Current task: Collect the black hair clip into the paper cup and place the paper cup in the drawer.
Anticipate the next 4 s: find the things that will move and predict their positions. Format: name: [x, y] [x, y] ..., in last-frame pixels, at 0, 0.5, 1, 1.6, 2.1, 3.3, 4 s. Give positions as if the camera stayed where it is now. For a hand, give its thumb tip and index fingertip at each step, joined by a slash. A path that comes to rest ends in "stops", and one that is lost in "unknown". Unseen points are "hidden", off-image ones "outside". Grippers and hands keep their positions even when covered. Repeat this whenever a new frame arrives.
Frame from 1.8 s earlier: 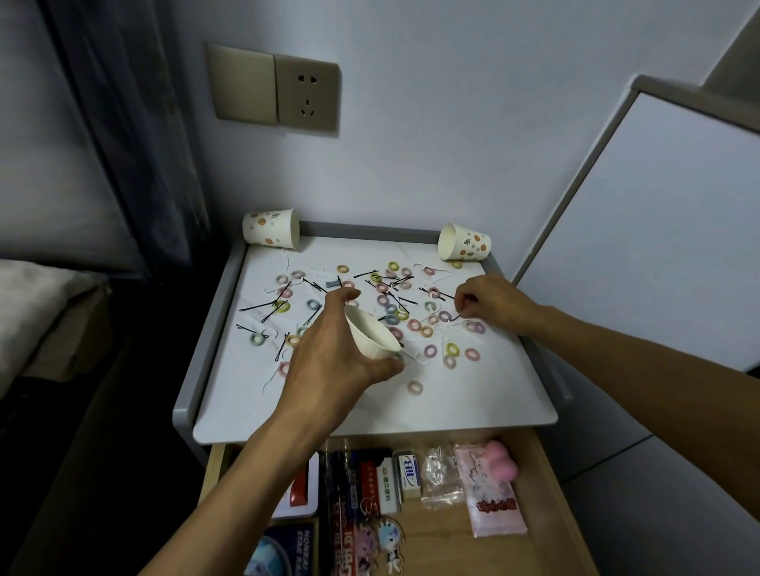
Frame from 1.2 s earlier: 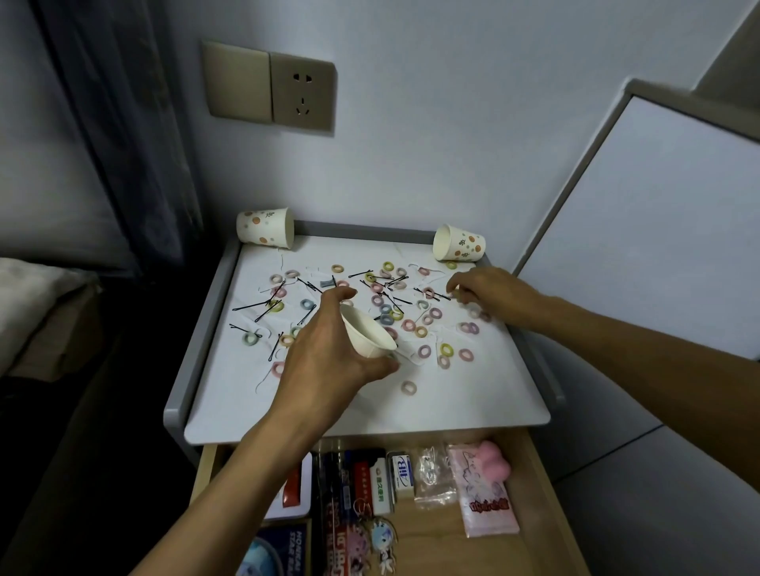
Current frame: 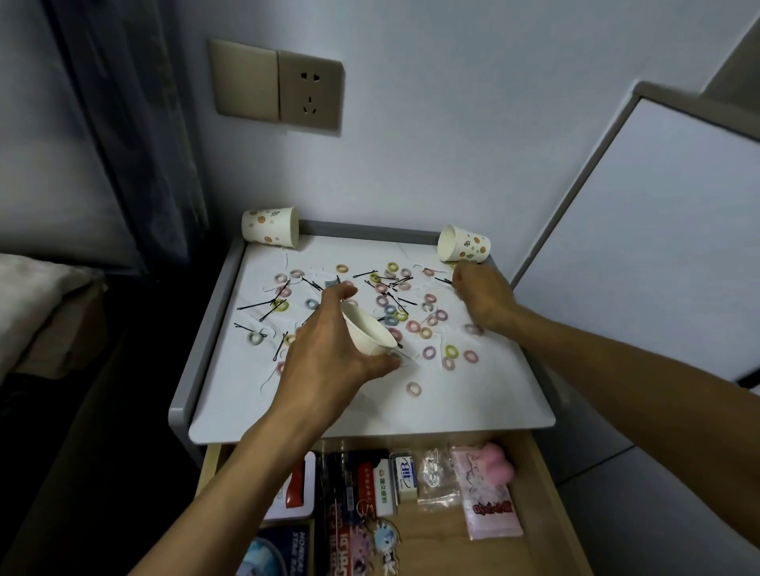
white paper cup: [369, 330] [363, 331] [328, 301] [329, 300] [327, 298] [329, 307] [319, 295]
left hand: [403, 363]/[356, 283] [398, 359]/[353, 283] [367, 327]/[313, 257] [367, 323]/[313, 254] [364, 322]/[311, 254] [367, 324]/[313, 257] [357, 317]/[303, 253]
right hand: [461, 280]/[459, 280] [366, 329]/[358, 328] [405, 275]/[398, 272] [412, 281]/[410, 284] [387, 277]/[384, 277] [324, 292]/[313, 290] [387, 272]/[388, 271]

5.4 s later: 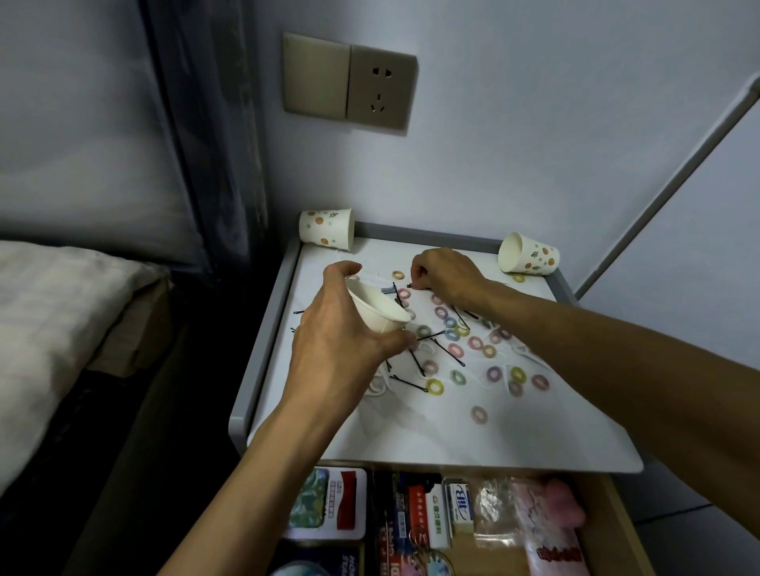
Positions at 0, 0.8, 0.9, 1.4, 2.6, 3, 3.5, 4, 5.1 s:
white paper cup: [380, 308] [387, 308] [394, 315] [410, 322] [409, 320] [407, 317] [402, 316] [398, 313] [388, 310]
black hair clip: [412, 285] [418, 228] [427, 253] hidden hidden hidden hidden hidden hidden
left hand: [421, 334]/[362, 259] [432, 335]/[373, 261] [438, 343]/[380, 266] [450, 354]/[398, 273] [449, 352]/[397, 273] [447, 348]/[393, 272] [444, 346]/[387, 271] [441, 342]/[383, 265] [435, 337]/[372, 259]
right hand: [417, 284]/[417, 281] [424, 233]/[420, 237] [416, 250]/[413, 253] [472, 299]/[482, 306] [498, 300]/[499, 309] [471, 298]/[465, 298] [462, 307]/[465, 304] [462, 330]/[456, 324] [468, 351]/[464, 341]

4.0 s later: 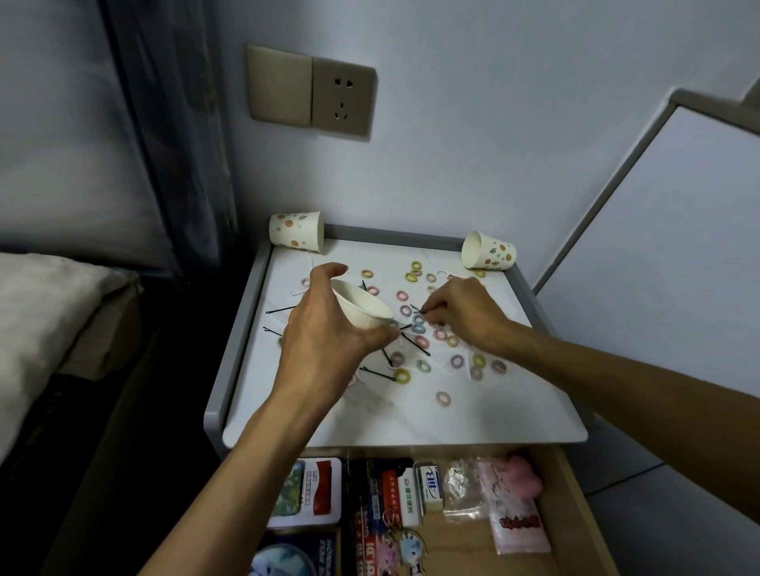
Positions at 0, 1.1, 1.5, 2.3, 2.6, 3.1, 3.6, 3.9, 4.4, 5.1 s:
white paper cup: [362, 306] [352, 303] [349, 305] [339, 297] [321, 295] [318, 293] [308, 291] [309, 290] [310, 287] [330, 289]
black hair clip: [416, 344] [408, 340] [413, 310] hidden hidden hidden hidden hidden hidden hidden
black hair clip: [404, 327] [404, 327] [404, 327] [404, 327] [390, 331] [387, 320] [380, 341] [376, 339] [396, 309] [419, 331]
black hair clip: [387, 356] [387, 356] [387, 356] [387, 356] [387, 356] [387, 356] [387, 356] [384, 359] [401, 331] hidden
left hand: [402, 330]/[347, 263] [396, 326]/[337, 257] [393, 329]/[335, 260] [377, 323]/[322, 252] [360, 316]/[302, 249] [360, 314]/[298, 245] [355, 312]/[288, 244] [354, 309]/[288, 240] [357, 306]/[292, 238] [375, 309]/[311, 243]
right hand: [426, 322]/[421, 317] [433, 342]/[429, 333] [427, 319]/[425, 325] [368, 269]/[358, 263] [398, 324]/[393, 321] [409, 321]/[387, 308] [387, 346]/[387, 347] [378, 345]/[387, 344] [411, 317]/[412, 330] [432, 324]/[418, 324]

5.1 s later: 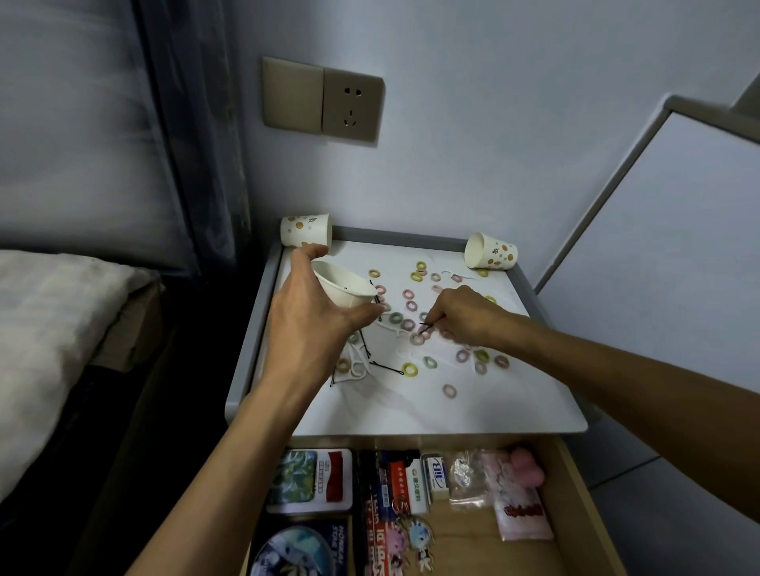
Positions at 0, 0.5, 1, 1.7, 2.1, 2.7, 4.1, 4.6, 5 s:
white paper cup: [344, 285] [341, 285] [340, 287] [336, 292] [318, 285] [310, 281] [288, 274] stops
black hair clip: [386, 367] [386, 367] [375, 365] [339, 284] hidden hidden hidden hidden hidden
black hair clip: [425, 328] [379, 357] hidden hidden hidden hidden hidden hidden hidden
black hair clip: [373, 298] [373, 298] [373, 298] [373, 298] [373, 298] [377, 295] [344, 287] [350, 289] [363, 233]
left hand: [387, 304]/[326, 243] [384, 303]/[323, 242] [383, 305]/[323, 245] [377, 306]/[320, 245] [360, 303]/[296, 241] [353, 296]/[291, 239] [333, 284]/[267, 234] stops
right hand: [438, 321]/[424, 321] [392, 354]/[388, 360] [405, 358]/[395, 360] [345, 273]/[338, 274] [376, 290]/[387, 289] [380, 290]/[393, 284] [373, 304]/[372, 290] [381, 299]/[375, 288] [384, 244]/[377, 248]

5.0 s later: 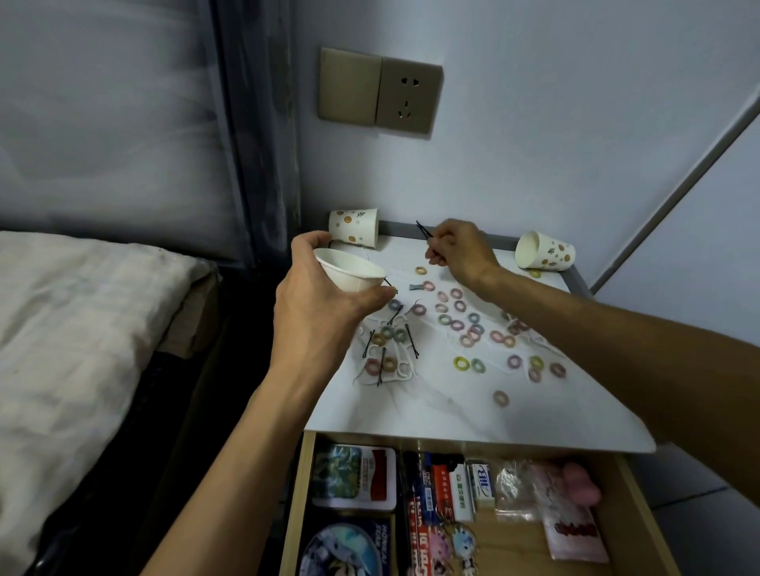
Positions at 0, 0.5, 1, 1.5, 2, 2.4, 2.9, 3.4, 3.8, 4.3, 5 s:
white paper cup: [350, 271] [356, 290] [302, 273] [310, 274] [323, 273] [334, 277] [332, 274] [335, 273] [340, 275] [340, 273] [325, 268]
black hair clip: [412, 341] [412, 341] [412, 341] [412, 341] [412, 341] [412, 341] [426, 345] [431, 346] [429, 343] [419, 331] [391, 295]
left hand: [397, 287]/[331, 229] [399, 304]/[338, 236] [347, 291]/[276, 223] [354, 293]/[287, 227] [366, 293]/[301, 224] [378, 297]/[311, 229] [377, 294]/[309, 227] [380, 292]/[313, 228] [383, 291]/[317, 228] [384, 291]/[318, 228] [372, 285]/[304, 227]
right hand: [436, 241]/[429, 244] [353, 278]/[341, 272] [384, 284]/[396, 282] [397, 279]/[402, 277] [423, 296]/[420, 301] [401, 336]/[421, 336] [440, 330]/[438, 332] [446, 343]/[447, 352] [436, 355]/[439, 348] [438, 341]/[443, 340] [406, 296]/[402, 295]

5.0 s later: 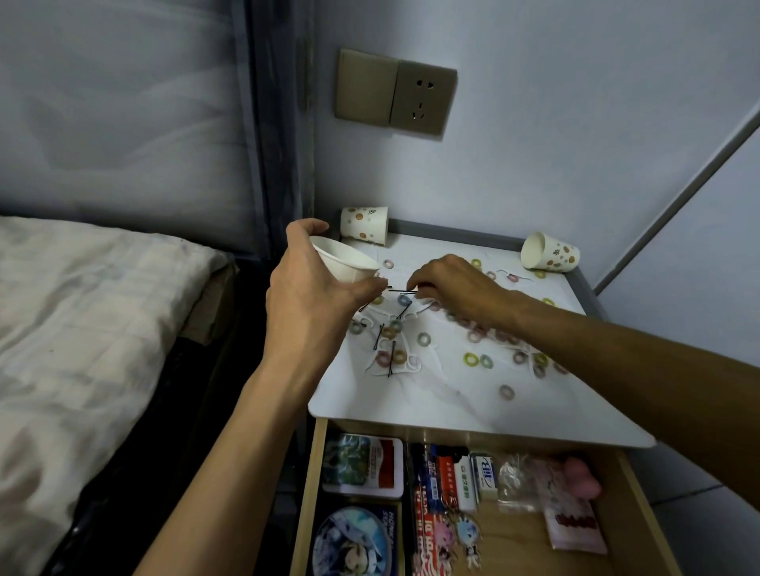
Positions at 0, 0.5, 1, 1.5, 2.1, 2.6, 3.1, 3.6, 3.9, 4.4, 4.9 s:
white paper cup: [346, 260] [346, 258] [356, 265] [336, 256] [350, 259] [350, 259] [344, 258] [344, 257] [338, 256] [324, 254] [310, 252]
black hair clip: [401, 291] [392, 311] [383, 241] hidden hidden hidden hidden hidden hidden hidden hidden
black hair clip: [379, 337] [379, 337] [379, 337] [379, 337] [379, 337] [379, 337] [379, 337] [379, 337] [379, 337] [375, 336] [341, 306]
left hand: [390, 278]/[326, 221] [389, 274]/[324, 214] [398, 284]/[338, 221] [381, 276]/[318, 214] [393, 276]/[332, 216] [394, 276]/[332, 217] [389, 275]/[327, 216] [387, 274]/[326, 217] [382, 272]/[320, 216] [369, 269]/[305, 215] [353, 263]/[286, 215]
right hand: [416, 291]/[411, 291] [406, 307]/[403, 310] [399, 241]/[395, 239] [398, 291]/[392, 285] [392, 354]/[390, 353] [398, 358]/[395, 353] [397, 358]/[401, 354] [392, 355]/[386, 354] [397, 327]/[393, 329] [375, 335]/[373, 334] [352, 309]/[350, 310]

